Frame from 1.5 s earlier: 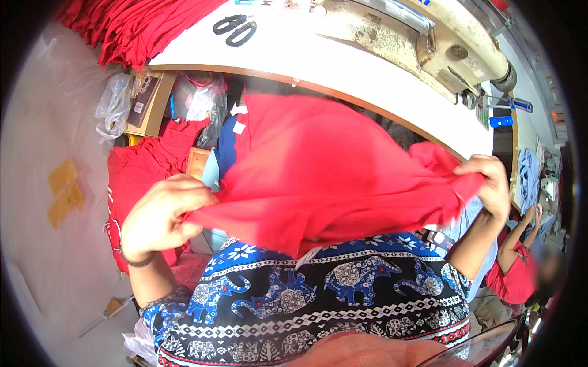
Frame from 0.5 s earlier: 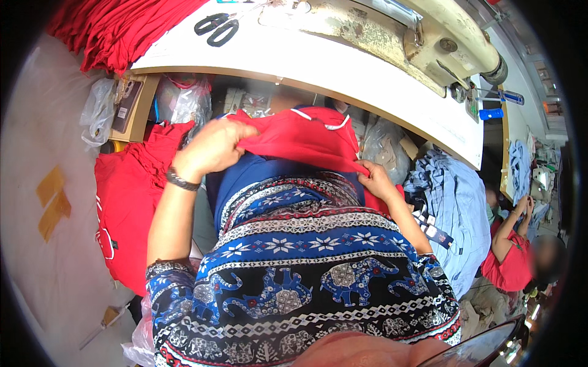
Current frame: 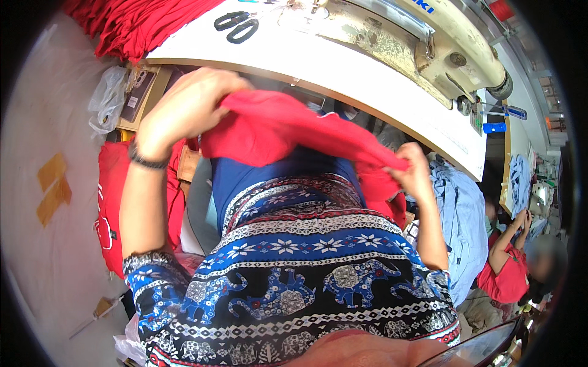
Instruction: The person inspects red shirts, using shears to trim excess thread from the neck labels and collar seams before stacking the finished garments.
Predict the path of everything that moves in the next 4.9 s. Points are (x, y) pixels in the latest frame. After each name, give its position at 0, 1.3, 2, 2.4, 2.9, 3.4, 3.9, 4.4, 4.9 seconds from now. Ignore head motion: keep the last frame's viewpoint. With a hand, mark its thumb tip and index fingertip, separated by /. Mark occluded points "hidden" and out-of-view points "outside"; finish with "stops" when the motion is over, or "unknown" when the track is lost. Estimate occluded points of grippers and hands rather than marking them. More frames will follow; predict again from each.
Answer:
red shirt with white neck tape: (289, 127) (325, 124) stops
red shirt with white neck tape: (118, 202) (132, 214) (197, 193) (234, 169) (229, 181) (251, 161) (251, 161) (249, 161) (248, 169)
left hand: (227, 104)/(247, 92) (169, 192)/(162, 180) (271, 171)/(277, 171) (207, 161)/(201, 152) (227, 170)/(226, 165) (230, 163)/(223, 159) (234, 155)/(225, 148) (234, 151)/(217, 139) (259, 149)/(260, 137)
right hand: (388, 169)/(396, 162) (332, 153)/(322, 138) (264, 136)/(257, 126) (298, 119)/(303, 99) (250, 147)/(237, 141) (279, 151)/(270, 143) (274, 156)/(268, 151) (277, 150)/(275, 145) (274, 148)/(271, 144)

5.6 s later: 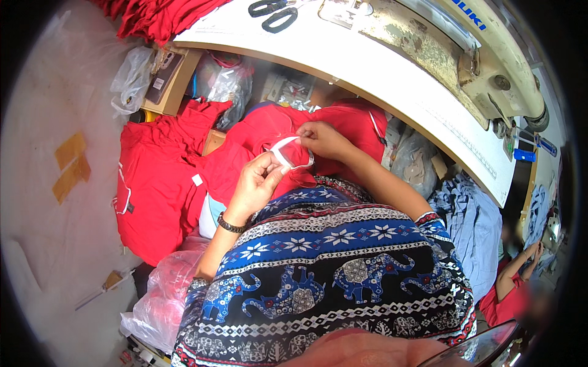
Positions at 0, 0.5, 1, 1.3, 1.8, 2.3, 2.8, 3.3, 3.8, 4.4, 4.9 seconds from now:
red shirt with white neck tape: (266, 147) (256, 153) (266, 155) (265, 155) (262, 157) (283, 154) (273, 153) (286, 155) stops
left hand: (285, 169)/(287, 166) (277, 159)/(276, 152) (273, 158)/(271, 152) (266, 154)/(261, 147) (249, 144)/(237, 146) (270, 136)/(256, 135) (297, 132)/(278, 114) (297, 129)/(277, 114) (297, 130)/(297, 117) (299, 126)/(291, 115) (293, 83)/(290, 69)
right hand: (294, 138)/(296, 136) (285, 148)/(279, 141) (284, 154)/(277, 147) (284, 156)/(283, 151) (286, 158)/(285, 150) (325, 156)/(324, 132) (283, 148)/(277, 102) (301, 136)/(298, 128) (310, 130)/(307, 130) (308, 133)/(309, 134) (316, 129)/(311, 127)

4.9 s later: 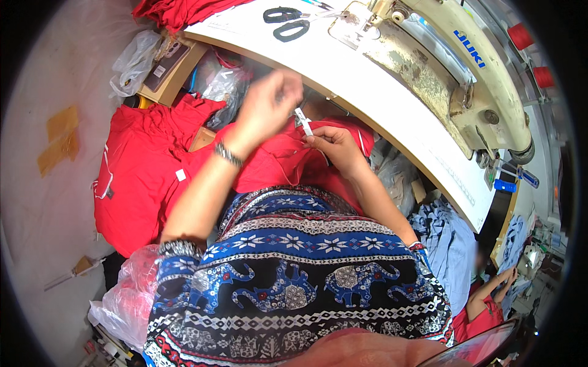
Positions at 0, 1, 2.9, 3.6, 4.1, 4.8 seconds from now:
red shirt with white neck tape: (276, 161) (270, 152) (276, 150) (235, 98) (364, 99) (326, 162)
black-handled shears: (298, 19) (250, 164) (278, 28) stops
left hand: (294, 92)/(293, 79) (231, 190)/(231, 175) (235, 147)/(233, 137) (68, 112)/(71, 68) (201, 31)/(222, 4) (301, 175)/(308, 156)
right hand: (307, 140)/(303, 138) (301, 138)/(293, 137) (325, 110)/(316, 113) (415, 111)/(406, 83) unknown

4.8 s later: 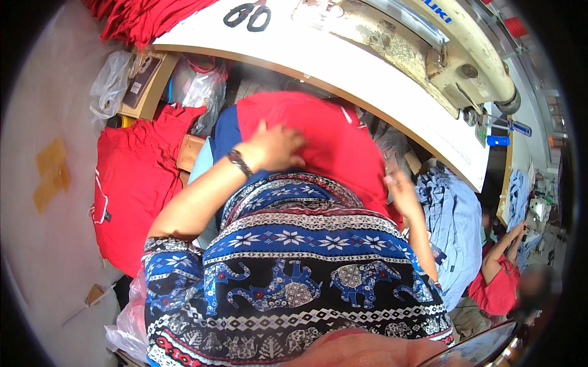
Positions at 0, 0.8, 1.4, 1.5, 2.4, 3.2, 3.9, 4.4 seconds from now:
red shirt with white neck tape: (322, 138) (331, 117) stops
red shirt with white neck tape: (138, 188) (126, 207) (161, 203) (200, 178) (221, 179) (243, 140) (255, 146) (253, 147)
left hand: (297, 153)/(302, 132) (154, 181)/(150, 175) (219, 156)/(230, 148) (269, 165)/(277, 160) (229, 141)/(220, 143) (273, 158)/(266, 136) (277, 183)/(274, 168) (274, 183)/(273, 170)
right hand: (388, 182)/(389, 171) (328, 144)/(327, 134) (251, 118)/(246, 111) (263, 116)/(260, 95) (260, 123)/(242, 114) (281, 142)/(276, 136) (454, 202)/(454, 192) (472, 194)/(471, 184)

